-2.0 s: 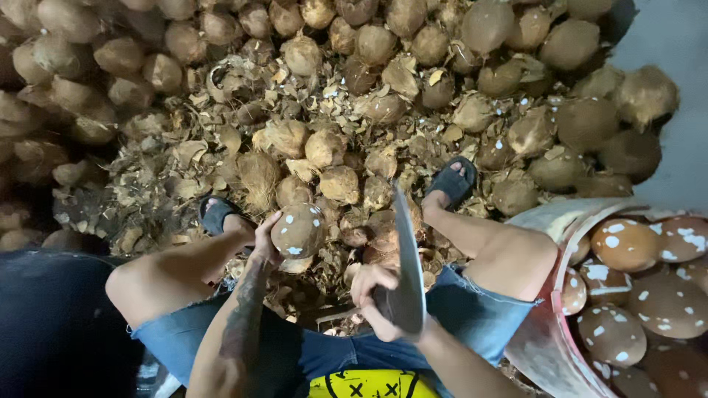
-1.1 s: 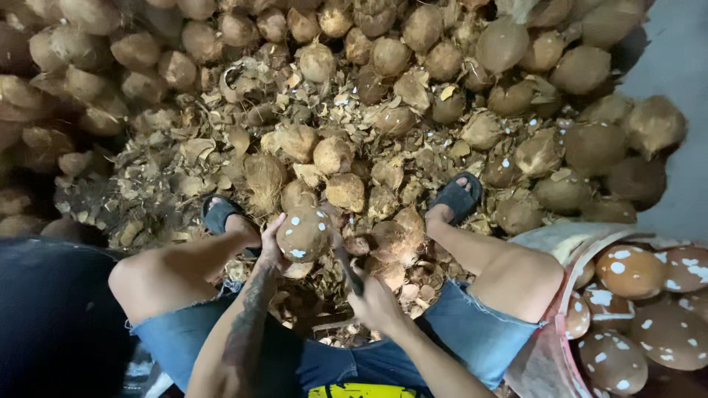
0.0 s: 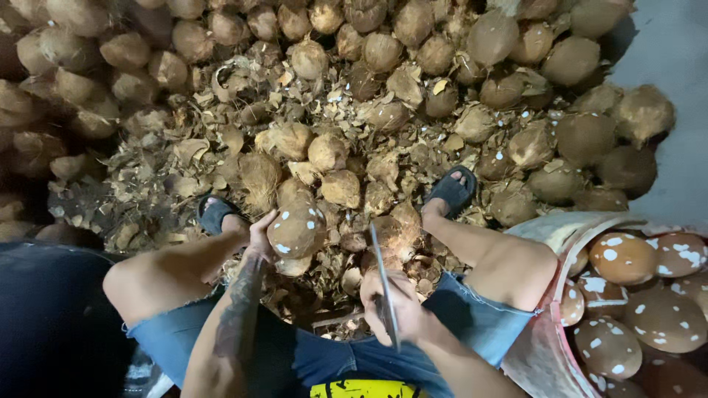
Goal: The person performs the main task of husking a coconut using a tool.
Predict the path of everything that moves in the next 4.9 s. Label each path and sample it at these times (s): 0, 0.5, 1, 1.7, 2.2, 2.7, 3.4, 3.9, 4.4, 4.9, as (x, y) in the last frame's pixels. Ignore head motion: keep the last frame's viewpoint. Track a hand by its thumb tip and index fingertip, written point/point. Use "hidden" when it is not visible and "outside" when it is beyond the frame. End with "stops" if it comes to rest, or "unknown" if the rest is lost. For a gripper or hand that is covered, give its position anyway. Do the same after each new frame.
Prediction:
curved machete: (384, 290) (362, 253) (349, 278) (358, 273) (364, 271) (339, 263) (360, 266) (349, 270) (335, 253) (340, 261)
left hand: (277, 215)/(298, 216) (280, 223)/(306, 212) (269, 218)/(294, 212) (265, 213)/(299, 220) (267, 211)/(284, 215) (281, 217)/(294, 217) (273, 216)/(287, 212) (273, 217)/(294, 218) stops
right hand: (363, 311)/(365, 304) (353, 323)/(356, 321) (347, 312)/(347, 309) (353, 306)/(357, 315) (356, 304)/(353, 320) (345, 308)/(349, 303) (351, 303)/(359, 318) (354, 299)/(350, 300) (349, 299)/(349, 295) (342, 300)/(345, 284)

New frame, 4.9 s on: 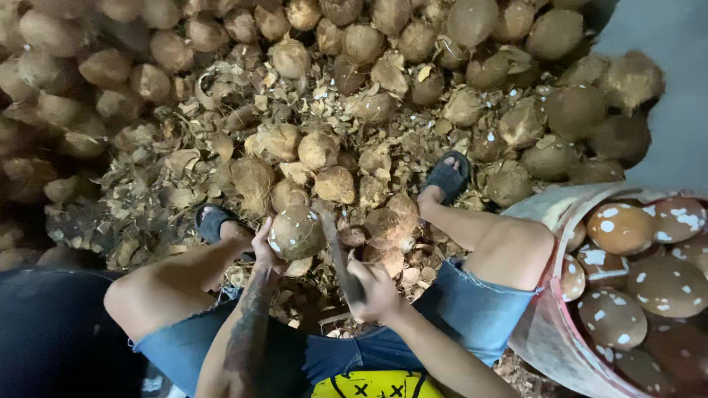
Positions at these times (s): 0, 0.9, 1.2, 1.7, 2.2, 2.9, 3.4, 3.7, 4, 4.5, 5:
curved machete: (338, 256) (349, 238) (326, 249) (327, 249) (373, 275) (336, 248) (367, 254) (367, 226) (363, 253) (388, 266) (368, 253)
left hand: (276, 218)/(290, 217) (259, 216)/(283, 212) (269, 219)/(291, 217) (264, 216)/(284, 210) (268, 215)/(292, 211) (265, 218)/(292, 215) (272, 222)/(291, 219) (277, 220)/(302, 219) (277, 223)/(298, 224) (271, 222)/(293, 219) (266, 219)/(285, 213)
right hand: (344, 296)/(345, 279) (351, 291)/(360, 287) (348, 304)/(350, 292) (343, 295)/(348, 288) (360, 293)/(359, 303) (350, 292)/(351, 279) (358, 282)/(374, 265) (358, 266)/(359, 277) (364, 284)/(357, 295) (356, 291)/(365, 290) (342, 292)/(342, 288)

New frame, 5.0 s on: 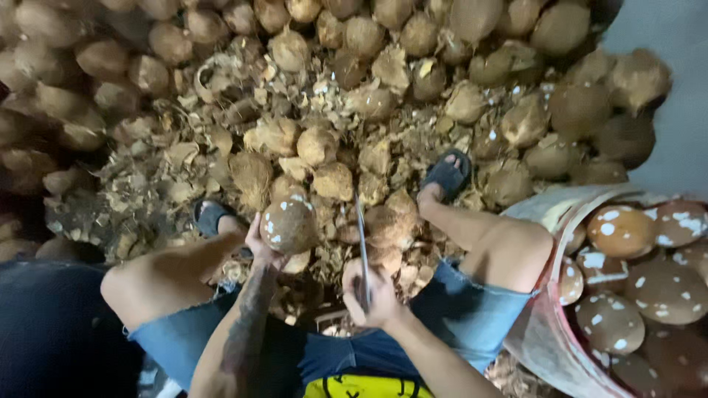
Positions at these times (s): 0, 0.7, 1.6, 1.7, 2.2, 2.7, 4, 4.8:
curved machete: (363, 252) (357, 256) (358, 241) (348, 254) (356, 243) (386, 284) (329, 247) (359, 244)
right hand: (337, 291)/(337, 287) (347, 290)/(353, 294) (341, 287)/(344, 287) (345, 297)/(342, 288) (347, 285)/(352, 296) (347, 291)/(352, 296) (339, 299)/(345, 301) (361, 292)/(362, 296)

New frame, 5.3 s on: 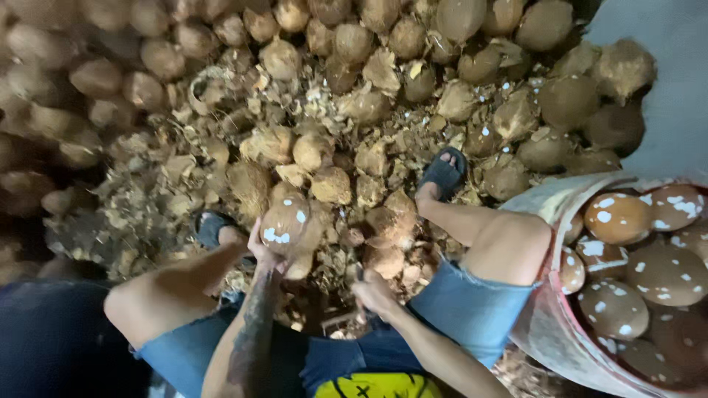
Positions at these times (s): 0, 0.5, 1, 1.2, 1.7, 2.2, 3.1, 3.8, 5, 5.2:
curved machete: (358, 269) (333, 254) (341, 253) (359, 250) (360, 278) (369, 266) (349, 232) (377, 265) (356, 258) (352, 276)
right hand: (350, 302)/(352, 298) (345, 301)/(346, 287) (354, 289)/(351, 298) (360, 295)/(364, 306) (358, 300)/(356, 299) (375, 293)/(358, 301) (349, 287)/(354, 292) (351, 295)/(359, 297) (339, 298)/(343, 297) (344, 303)/(349, 316)

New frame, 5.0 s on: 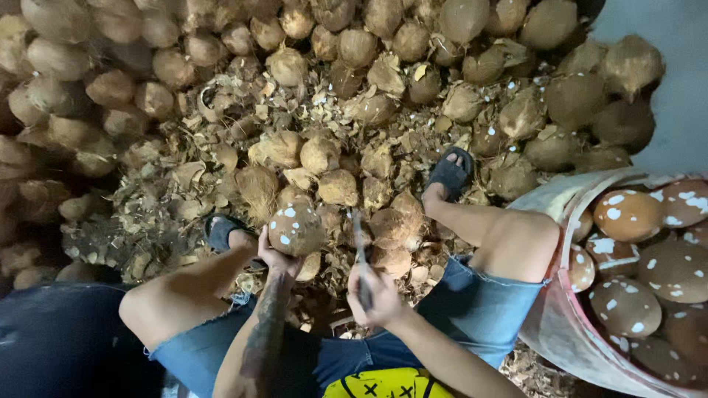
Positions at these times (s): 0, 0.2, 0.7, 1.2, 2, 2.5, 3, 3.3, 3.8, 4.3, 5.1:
curved machete: (361, 256) (357, 275) (337, 257) (371, 262) (401, 244) (344, 250) (414, 292) (344, 257) (392, 281) (342, 252) (344, 250)
right hand: (344, 296)/(347, 295) (348, 301)/(353, 314) (352, 296)/(352, 286) (355, 295)/(359, 298) (360, 306)/(366, 309) (364, 295)/(367, 296) (373, 283)/(368, 301) (361, 301)/(369, 301) (359, 330)/(369, 331) (353, 319)/(354, 312) (358, 293)/(363, 295)

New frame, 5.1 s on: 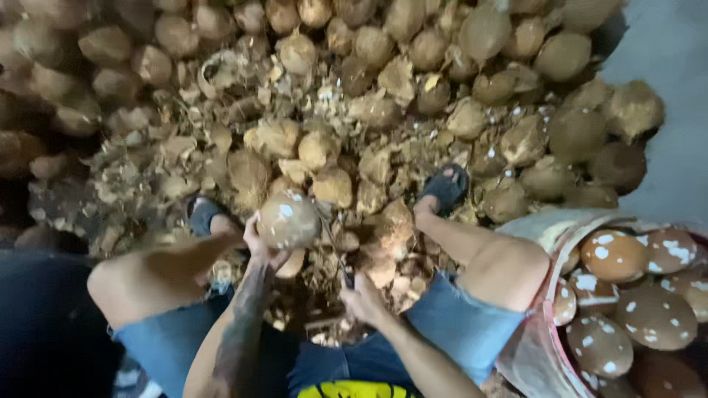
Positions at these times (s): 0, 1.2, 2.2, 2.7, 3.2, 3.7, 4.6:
curved machete: (335, 252) (333, 256) (369, 287) (342, 255) (337, 259) (336, 247) (359, 243)
left hand: (259, 216)/(284, 211) (254, 214)/(283, 209) (255, 217)/(286, 214) (259, 216)/(288, 214) (255, 213)/(286, 204) (250, 214)/(280, 204) (242, 207)/(297, 221)
right hand: (344, 298)/(349, 301) (339, 302)/(343, 304) (375, 335)/(378, 339) (336, 305)/(339, 309) (344, 301)/(343, 302) (328, 306)/(330, 311) (348, 293)/(355, 299)

